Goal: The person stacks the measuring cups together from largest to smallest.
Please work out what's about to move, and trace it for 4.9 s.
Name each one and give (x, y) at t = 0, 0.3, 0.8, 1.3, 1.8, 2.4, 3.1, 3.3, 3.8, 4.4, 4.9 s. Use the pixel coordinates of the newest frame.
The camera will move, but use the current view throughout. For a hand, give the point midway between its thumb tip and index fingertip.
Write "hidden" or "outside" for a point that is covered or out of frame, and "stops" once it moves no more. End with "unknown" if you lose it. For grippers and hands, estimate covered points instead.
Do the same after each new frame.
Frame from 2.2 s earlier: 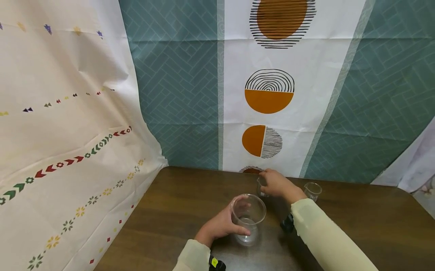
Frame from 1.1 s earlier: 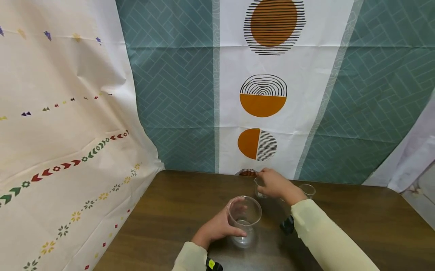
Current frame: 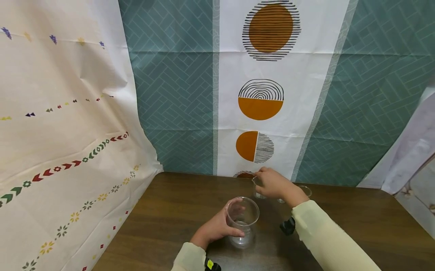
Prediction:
medium clear glass beaker: (259, 188) (260, 187) (261, 186) (260, 186) (261, 185) (261, 186) (260, 186) (258, 187) (256, 188) (253, 190) (250, 194)
right hand: (254, 182) (254, 181) (255, 180) (254, 179) (254, 178) (254, 177) (253, 179) (251, 180) (249, 182) (246, 186) (242, 190)

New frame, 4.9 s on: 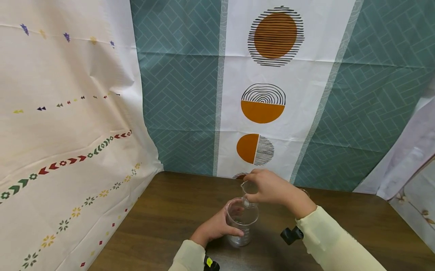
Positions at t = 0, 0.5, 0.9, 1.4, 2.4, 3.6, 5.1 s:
medium clear glass beaker: (250, 194) (248, 198) (246, 201) (244, 204) (242, 211) (240, 218) (239, 221)
right hand: (243, 190) (240, 194) (239, 196) (239, 200) (236, 209) (234, 214) (233, 216)

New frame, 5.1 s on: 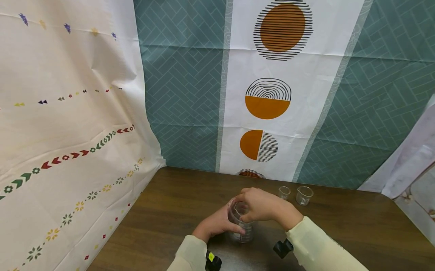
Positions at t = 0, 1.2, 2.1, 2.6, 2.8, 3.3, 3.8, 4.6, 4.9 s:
right hand: (236, 212) (236, 215) (236, 216) (235, 217) (234, 218) stops

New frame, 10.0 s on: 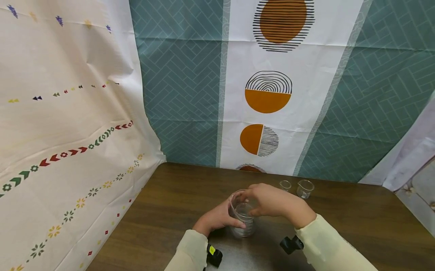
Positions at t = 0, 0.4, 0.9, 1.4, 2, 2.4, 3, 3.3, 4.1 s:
right hand: (244, 208) (247, 207) (252, 206) (259, 200) (264, 194) (268, 190) (273, 187) (274, 185) (278, 184)

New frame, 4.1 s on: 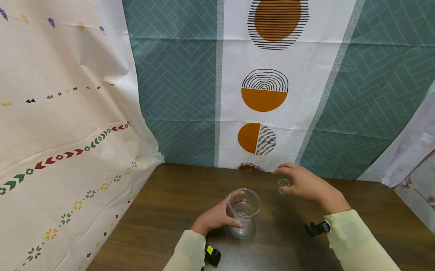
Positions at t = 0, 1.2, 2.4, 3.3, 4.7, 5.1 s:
right hand: (275, 183) (282, 180) (289, 176) (294, 176) (298, 182) (299, 182)

